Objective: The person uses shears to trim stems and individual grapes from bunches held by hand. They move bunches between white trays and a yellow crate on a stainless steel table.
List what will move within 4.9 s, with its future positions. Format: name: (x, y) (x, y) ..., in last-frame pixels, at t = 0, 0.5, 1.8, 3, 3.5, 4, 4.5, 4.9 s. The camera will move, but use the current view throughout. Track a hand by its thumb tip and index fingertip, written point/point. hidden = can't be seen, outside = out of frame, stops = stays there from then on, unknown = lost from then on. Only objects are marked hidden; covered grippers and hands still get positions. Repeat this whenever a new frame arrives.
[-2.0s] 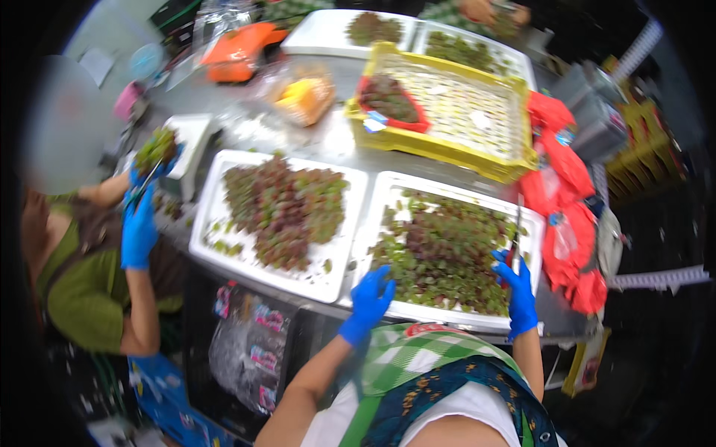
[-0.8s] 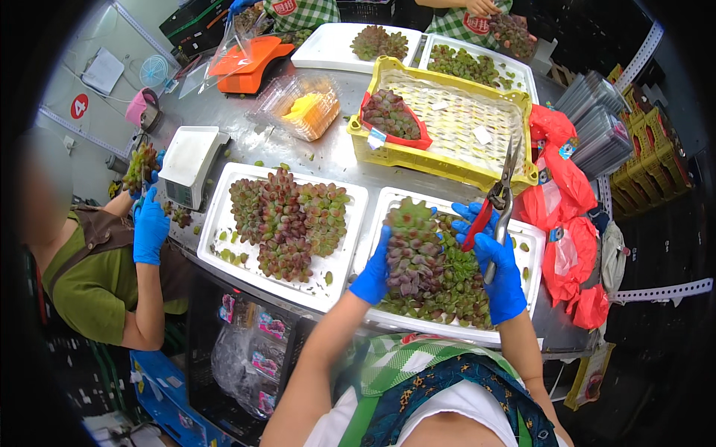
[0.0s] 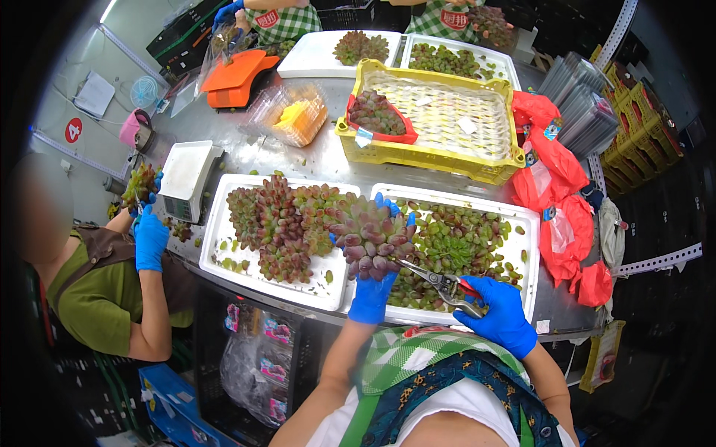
red-handled metal shears: (447, 287) (446, 290) (443, 287) (437, 280) (459, 263) (428, 252) (440, 265) (438, 257)
red-green grape bunch: (371, 236) (373, 236) (374, 240) (372, 238) (377, 240) (379, 239) (352, 238) (356, 238)
left hand: (359, 242)/(387, 225) (361, 243)/(387, 225) (369, 250)/(389, 231) (361, 244)/(379, 225) (377, 256)/(383, 233) (398, 255)/(384, 236) (340, 241)/(352, 215) (344, 239)/(360, 218)
right hand: (457, 313)/(464, 280) (455, 316)/(462, 281) (453, 309)/(459, 279) (452, 302)/(458, 274) (442, 282)/(462, 249) (425, 275)/(441, 241) (470, 291)/(466, 252) (478, 270)/(469, 239)

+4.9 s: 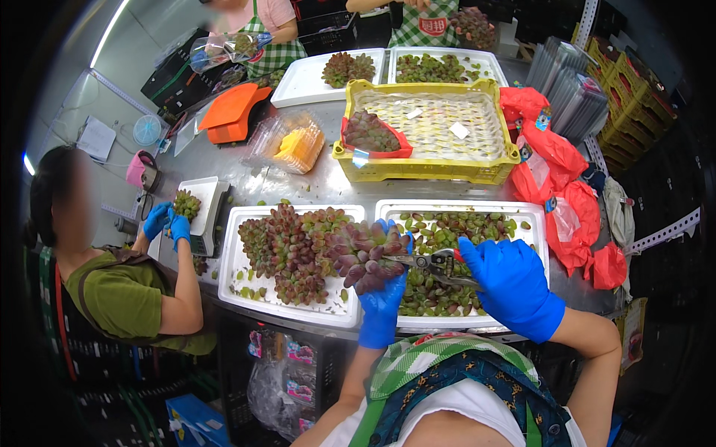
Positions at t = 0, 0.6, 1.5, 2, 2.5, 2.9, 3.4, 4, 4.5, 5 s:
red-handled metal shears: (441, 264) (436, 267) (462, 280) (465, 264) (454, 272) (463, 255) (457, 256) (454, 236) (444, 247) (462, 220)
red-green grape bunch: (366, 255) (370, 257) (370, 254) (374, 262) (371, 266) (391, 268) (376, 274) (392, 273) (420, 263) (436, 257)
left hand: (353, 257)/(366, 235) (357, 257)/(375, 231) (362, 252)/(379, 227) (365, 258)/(389, 237) (365, 262)/(387, 244) (371, 250)/(396, 232) (374, 254)/(400, 240) (381, 254)/(408, 247) (396, 244)/(419, 250) (387, 240)/(413, 230)
right hand: (481, 270)/(468, 242) (477, 267)/(465, 250) (491, 302)/(487, 264) (471, 301)/(478, 257) (462, 304)/(467, 262) (461, 293)/(473, 250) (451, 297)/(463, 252) (442, 275)/(458, 234) (433, 276)/(445, 242) (466, 255)/(454, 246)

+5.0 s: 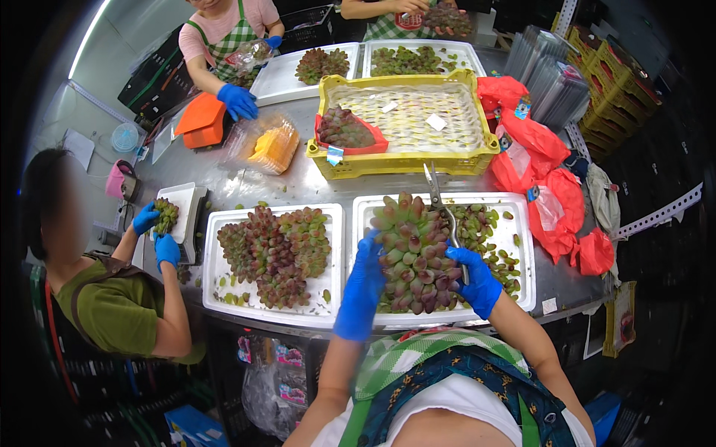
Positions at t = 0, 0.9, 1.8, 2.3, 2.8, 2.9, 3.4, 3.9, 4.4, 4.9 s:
red-handled metal shears: (441, 215) (409, 225) (455, 276) (454, 275) (452, 274) (451, 273) (450, 271) (453, 275) (475, 239) (465, 263)
red-green grape bunch: (416, 254) (374, 257) (357, 263) hidden hidden hidden hidden hidden (358, 262) (358, 249)
left hand: (365, 239)/(391, 227) (342, 265)/(372, 241) (317, 273)/(351, 230) unknown
right hand: (446, 250)/(435, 241) (411, 256)/(422, 222) (486, 297)/(475, 260) (487, 295)/(475, 258) (484, 293)/(472, 257) (484, 293)/(472, 257) (480, 288)/(469, 255) (481, 296)/(472, 261) (479, 276)/(484, 233) (472, 295)/(478, 254)

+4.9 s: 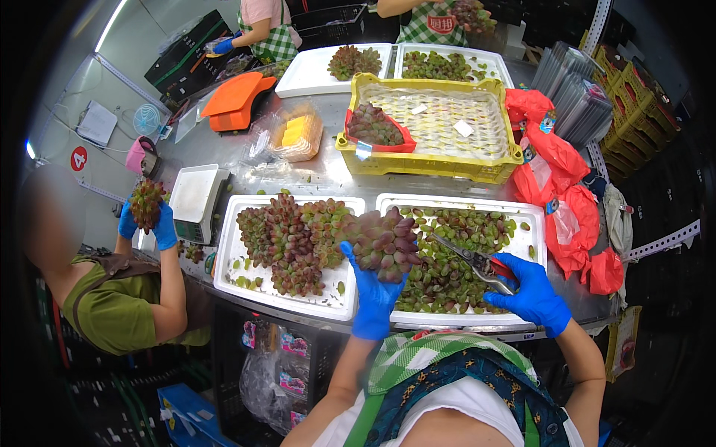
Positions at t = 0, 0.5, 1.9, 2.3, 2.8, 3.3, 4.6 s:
red-handled metal shears: (482, 266) (477, 258) (464, 268) (460, 265) (466, 266) (463, 261) (458, 221)
red-green grape bunch: (380, 242) (392, 246) (395, 241) (395, 239) (402, 235) (400, 233) (418, 237)
left hand: (343, 242)/(387, 217) (361, 244)/(388, 228) (378, 247)/(387, 231) (376, 241)/(388, 227) (378, 234)/(400, 221) (375, 232)/(398, 218) (381, 224)/(423, 209)
right hand: (486, 298)/(495, 259) (472, 290)/(483, 253) (494, 294)/(492, 261) (493, 287)/(486, 259) (501, 288)/(499, 260) (499, 277)/(494, 257) (452, 250)/(446, 226)

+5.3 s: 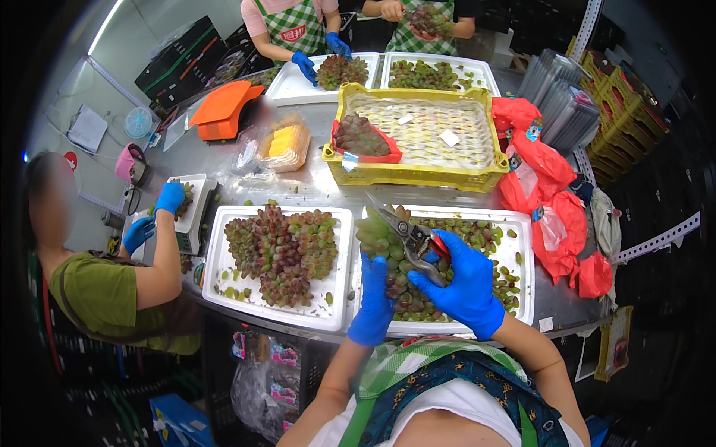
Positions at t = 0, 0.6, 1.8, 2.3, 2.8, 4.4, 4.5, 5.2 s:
red-handled metal shears: (414, 241) (406, 245) (413, 258) (451, 269) (448, 270) (452, 233) (463, 221) (466, 237)
red-green grape bunch: (397, 257) (395, 254) (398, 254) (392, 259) (396, 260) (418, 256) (436, 255) (398, 257)
left hand: (370, 256)/(388, 232) (397, 254)/(371, 239) (393, 254)/(385, 243) (369, 251)/(384, 237) (366, 253)/(380, 238) (405, 251)/(390, 222) (397, 252)/(388, 221) (361, 245)/(392, 225)
right hand: (413, 278)/(433, 236) (413, 274)/(425, 242) (419, 288)/(424, 255) (487, 280)/(472, 248) (484, 279)/(468, 249) (444, 262)/(438, 241) (457, 259)/(441, 247) (451, 267)/(458, 237)

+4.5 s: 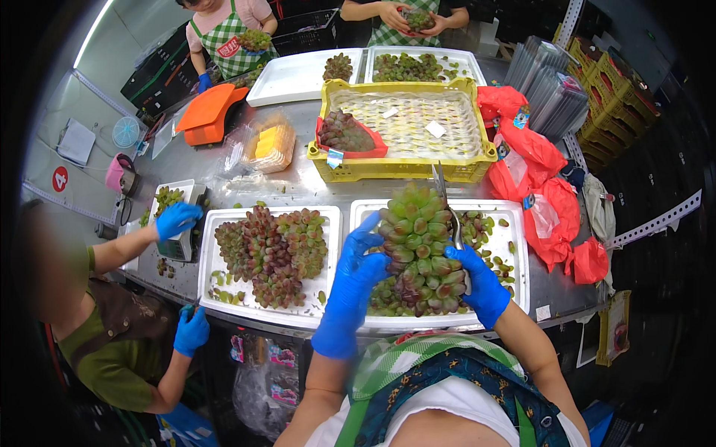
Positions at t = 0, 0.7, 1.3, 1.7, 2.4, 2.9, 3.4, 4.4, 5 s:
red-handled metal shears: (449, 212) (452, 229) (412, 255) (418, 247) (455, 249) (412, 231) (426, 236) (431, 230) (444, 290)
red-green grape bunch: (422, 249) (384, 253) (381, 252) (382, 252) (362, 269) (389, 273) (397, 268) (402, 271) (376, 262)
left hand: (380, 249)/(372, 218) (345, 244)/(377, 221) (354, 245)/(362, 233) (355, 249)/(368, 235) (319, 255)/(367, 217) (341, 257)/(383, 229) (360, 264)/(387, 241) (363, 256)/(397, 238) (331, 262)/(357, 230)
right hand: (444, 252)/(428, 240) (439, 260)/(445, 229) (415, 286)/(428, 243) (418, 275)/(425, 244) (446, 280)/(457, 241) (400, 278)/(422, 231) (413, 273)/(429, 235) (414, 266)/(422, 240) (450, 318)/(443, 317)

